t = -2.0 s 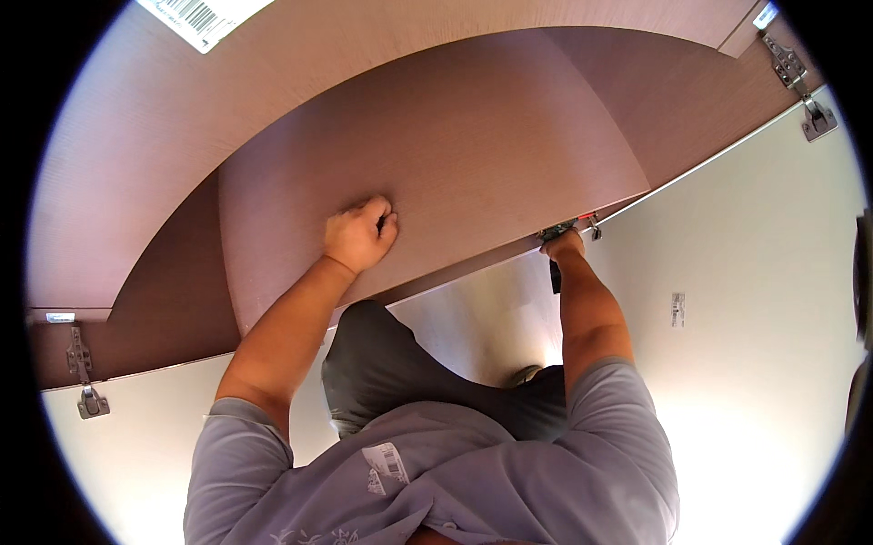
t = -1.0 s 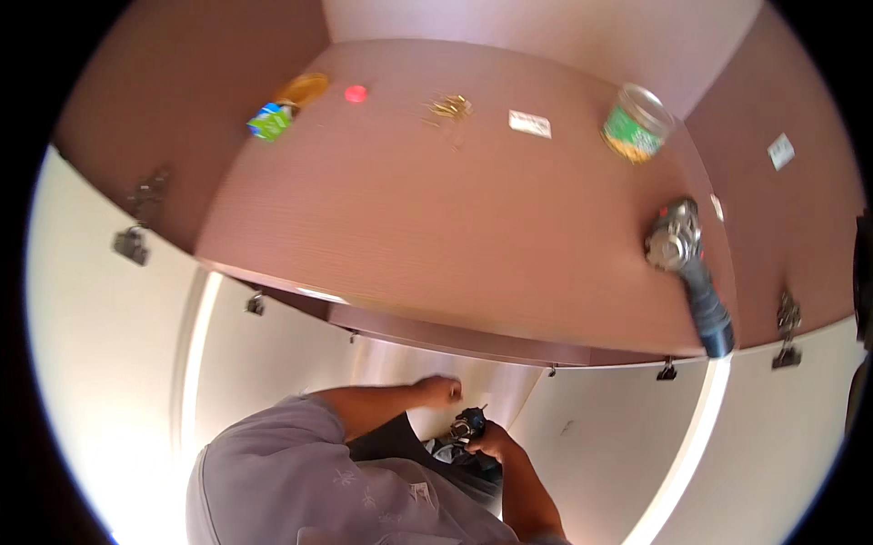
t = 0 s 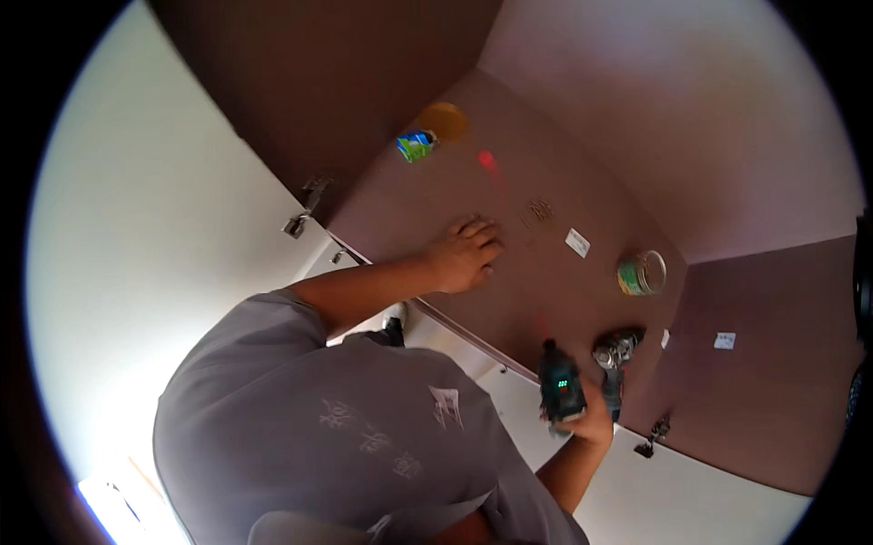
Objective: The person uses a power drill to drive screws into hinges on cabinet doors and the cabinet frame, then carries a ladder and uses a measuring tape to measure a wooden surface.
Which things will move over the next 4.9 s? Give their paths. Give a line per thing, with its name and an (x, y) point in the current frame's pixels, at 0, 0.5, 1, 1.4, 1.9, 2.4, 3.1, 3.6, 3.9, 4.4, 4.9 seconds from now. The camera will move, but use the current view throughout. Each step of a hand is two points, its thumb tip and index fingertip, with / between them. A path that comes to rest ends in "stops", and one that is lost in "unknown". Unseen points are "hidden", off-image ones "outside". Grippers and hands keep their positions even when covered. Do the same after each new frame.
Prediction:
blue cordless drill: (561, 386) (568, 292) (565, 288) (568, 295) stops
small green and blue box: (415, 144) (415, 144) (461, 172) (516, 298) (502, 282) (506, 293) (511, 299) (516, 280) (511, 275) (468, 219) (402, 167)
black square lock body: hidden hidden hidden hidden hidden (514, 300) (534, 325) stops
left hand: (485, 270)/(500, 246) (460, 200)/(452, 165) (452, 190)/(458, 154) (489, 299)/(524, 294) (479, 285)/(510, 278) (488, 303)/(512, 270) (494, 310)/(524, 286) (494, 289)/(520, 286) (493, 290)/(521, 287) (460, 241)/(474, 211) (433, 241)/(438, 213)
right hand: (549, 425)/(552, 385) (559, 317)/(584, 282) (566, 318)/(584, 300) (526, 338)/(544, 321) (521, 341)/(537, 322) (535, 344)/(543, 333) (536, 333)/(547, 323) stops

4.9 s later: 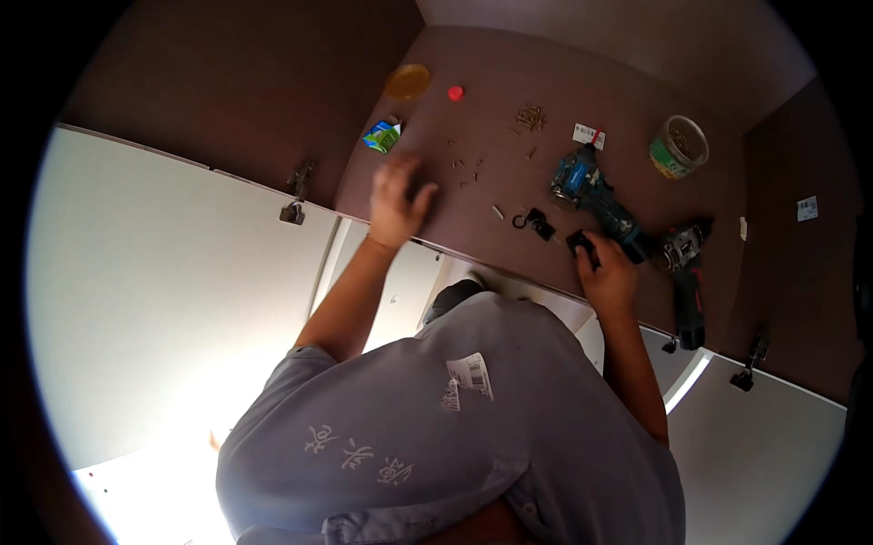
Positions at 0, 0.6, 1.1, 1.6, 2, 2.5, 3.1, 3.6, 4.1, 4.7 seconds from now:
black square lock body: (580, 244) (592, 250) (596, 251) (582, 251) (581, 249) (579, 248) (588, 244) stops
left hand: (431, 187)/(418, 158) (488, 216)/(490, 208) (482, 207)/(489, 200) (486, 213)/(490, 200) (483, 210)/(489, 199) (479, 207)/(484, 196) (472, 196)/(474, 186) (423, 283)/(426, 278) (383, 399)/(381, 396) (409, 344)/(410, 337)
right hand: (581, 250)/(588, 236) (591, 257)/(599, 246) (598, 255)/(600, 252) (582, 259)/(590, 249) (582, 259)/(589, 241) (581, 256)/(589, 240) (594, 252)/(598, 235) (611, 258)/(618, 247) (553, 375)/(554, 369) (591, 288)/(598, 278)

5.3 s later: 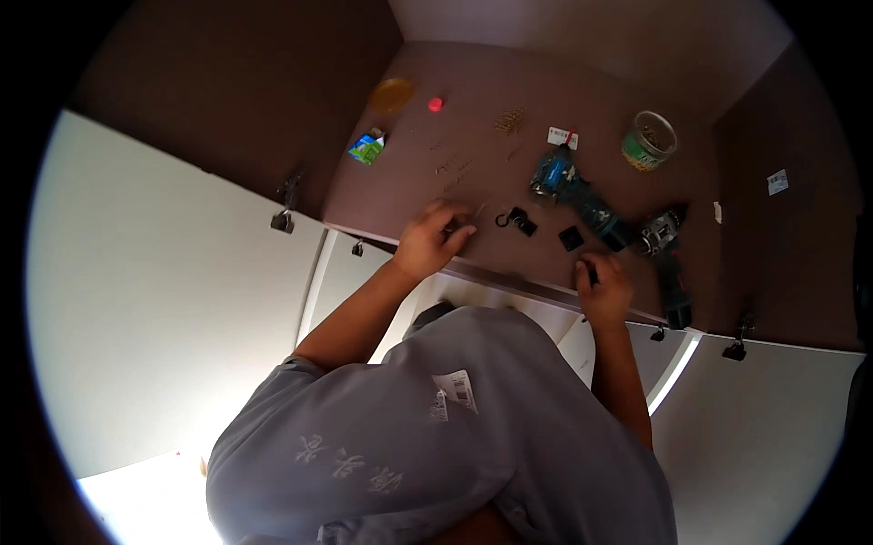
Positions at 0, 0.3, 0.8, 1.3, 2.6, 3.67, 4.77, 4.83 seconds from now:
small metal strike plate: (480, 210) (480, 210) (480, 212) (480, 219) (457, 201) (473, 205) (489, 218) (489, 218)
left hand: (467, 229)/(468, 214) (480, 226)/(480, 216) (477, 224)/(475, 203) (472, 222)/(475, 210) (453, 206)/(454, 200) (464, 210)/(465, 203) (479, 222)/(482, 207) (482, 224)/(485, 207)

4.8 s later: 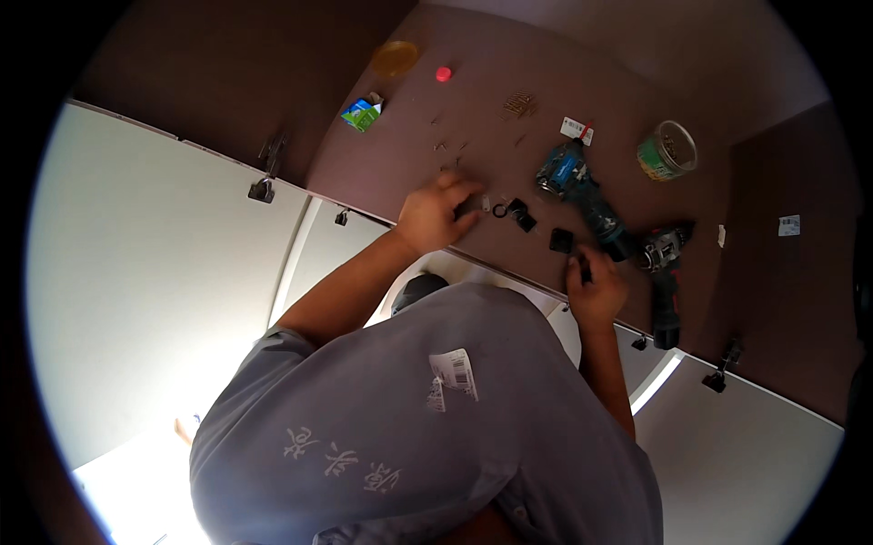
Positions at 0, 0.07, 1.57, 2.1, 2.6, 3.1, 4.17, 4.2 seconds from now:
left hand: (474, 209)/(479, 192) (476, 211)/(483, 194) (320, 454)/(319, 449) (269, 433)/(270, 427) (290, 451)/(296, 452) (180, 385)/(182, 385) (154, 204)/(156, 206) (154, 190)/(156, 192)
right hand: (575, 261)/(581, 250) (574, 260)/(581, 250) (328, 399)/(320, 390) (268, 372)/(271, 367) (270, 318)/(274, 313) (201, 304)/(204, 299) (196, 193)/(201, 191) (199, 192)/(204, 190)

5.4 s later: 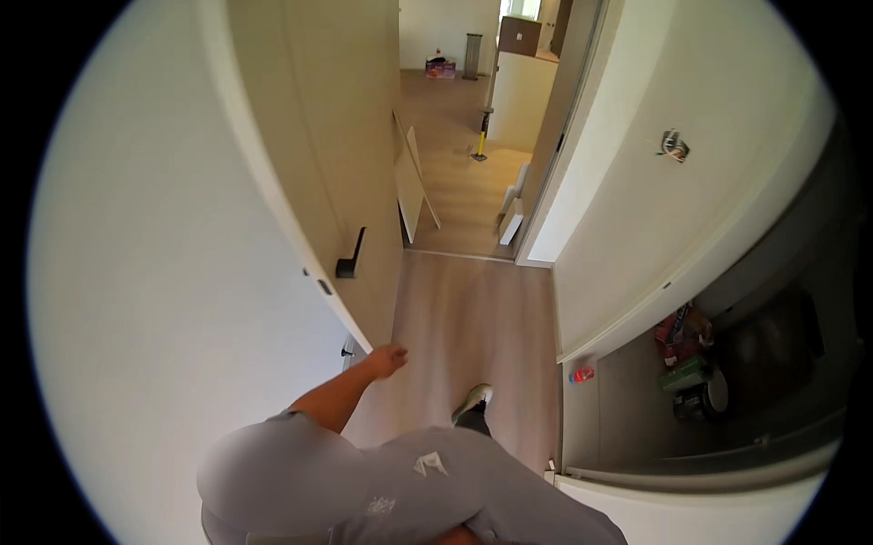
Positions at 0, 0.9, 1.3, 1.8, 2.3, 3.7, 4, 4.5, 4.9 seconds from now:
left hand: (404, 363)/(401, 356) (439, 186)/(436, 190) (439, 142)/(437, 146) (419, 108)/(418, 110) (403, 77)/(401, 79) (406, 38)/(405, 39) (402, 28)/(401, 28) (389, 33)/(386, 35) (374, 35)/(372, 37)
right hand: (525, 467)/(520, 468) (537, 246)/(535, 250) (513, 164)/(512, 165) (480, 100)/(480, 101) (463, 92)/(462, 94) (436, 46)/(436, 48) (432, 42)/(432, 43) (414, 41)/(414, 42) (388, 39)/(387, 41)

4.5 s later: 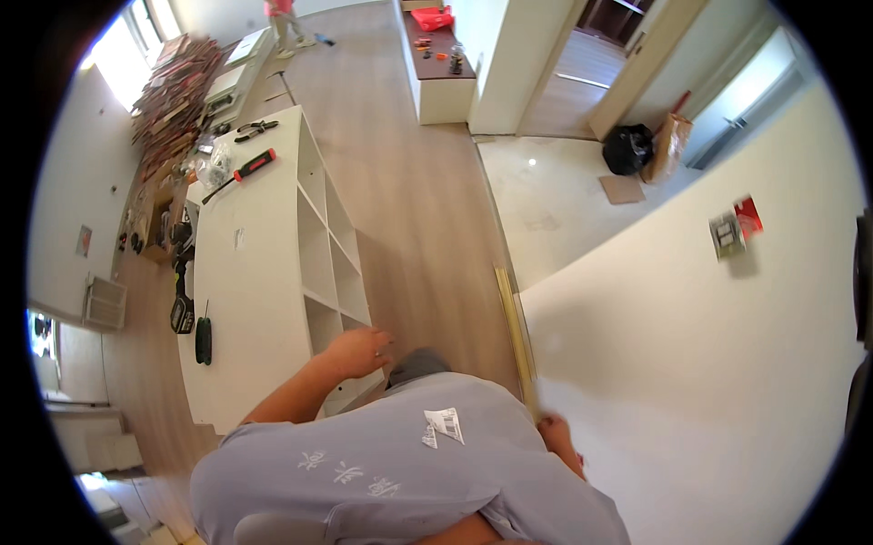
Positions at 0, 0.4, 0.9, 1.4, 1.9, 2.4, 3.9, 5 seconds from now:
yellow tape measure: hidden hidden hidden (723, 364) (723, 364) (725, 367) (787, 303) (696, 159)
left hand: (389, 360)/(390, 343) (414, 247)/(410, 238) (536, 106)/(537, 103) (514, 126)/(511, 127) (646, 125)/(644, 126) (645, 159)/(640, 158) (699, 180)/(698, 182) (684, 162)/(683, 173)
right hand: (538, 420)/(542, 416) (549, 269)/(550, 267) (560, 207)/(561, 210) (622, 196)/(622, 200) (719, 211)/(721, 219) (716, 352)/(714, 365) (790, 297)/(789, 306) (695, 165)/(692, 166)

